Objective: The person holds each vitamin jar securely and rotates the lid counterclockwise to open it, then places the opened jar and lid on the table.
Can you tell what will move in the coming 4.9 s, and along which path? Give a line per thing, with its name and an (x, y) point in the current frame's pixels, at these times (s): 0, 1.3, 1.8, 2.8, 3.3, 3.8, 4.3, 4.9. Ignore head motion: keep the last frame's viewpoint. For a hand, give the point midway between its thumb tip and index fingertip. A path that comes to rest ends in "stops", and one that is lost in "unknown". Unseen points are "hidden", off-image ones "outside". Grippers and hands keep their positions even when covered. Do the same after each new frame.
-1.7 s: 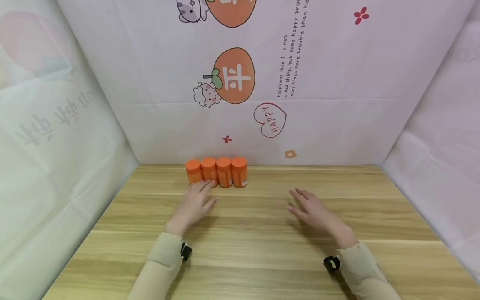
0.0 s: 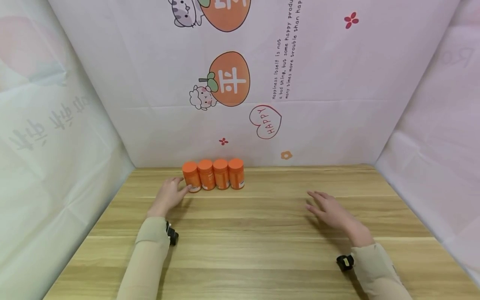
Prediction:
orange vitamin jar: (192, 178) (192, 178) (190, 179) (191, 188) (197, 188) (206, 189) (217, 189) (229, 190)
orange jar lid: (190, 167) (190, 168) (188, 168) (191, 175) (197, 176) (208, 177) (221, 178) (235, 181)
left hand: (191, 181) (198, 178) (196, 179) (197, 188) (203, 189) (212, 189) (223, 191) (235, 192)

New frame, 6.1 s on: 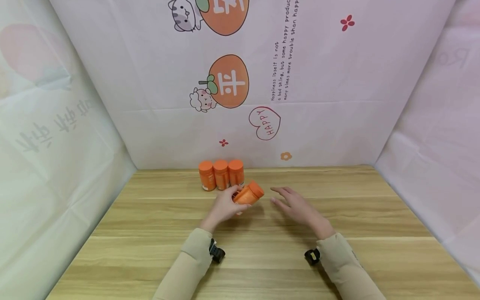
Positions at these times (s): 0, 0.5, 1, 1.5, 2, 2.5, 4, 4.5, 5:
orange vitamin jar: (247, 196) (252, 200) (255, 203) (257, 207) stops
orange jar lid: (256, 189) (262, 195) (266, 198) (269, 204) (271, 204) stops
left hand: (253, 198) (258, 203) (261, 206) (264, 211) stops

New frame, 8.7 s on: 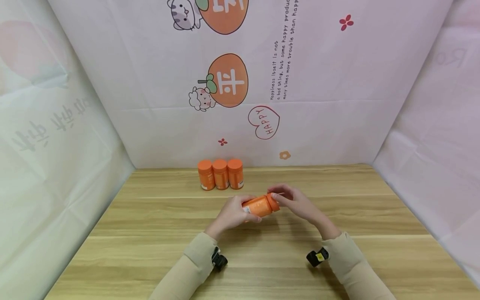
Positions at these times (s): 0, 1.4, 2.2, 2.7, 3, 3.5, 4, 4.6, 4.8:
right hand: (275, 194) (275, 198) (275, 200) (276, 203) (277, 204) (275, 196) stops

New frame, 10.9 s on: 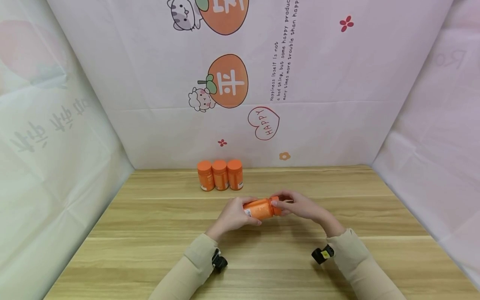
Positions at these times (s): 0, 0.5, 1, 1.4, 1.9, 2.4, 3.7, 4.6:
orange vitamin jar: (259, 209) (259, 209) (258, 206) (256, 204) (251, 200) (243, 196) (220, 191) (203, 188)
orange jar lid: (276, 206) (276, 204) (277, 203) (279, 202) (282, 200) (289, 198) (302, 197) (309, 195)
left hand: (265, 212) (265, 211) (265, 210) (262, 208) (257, 203) (251, 199) (227, 193) (208, 188)
right hand: (276, 201) (277, 202) (278, 201) (281, 199) (286, 197) (291, 196) (305, 196) (311, 193)

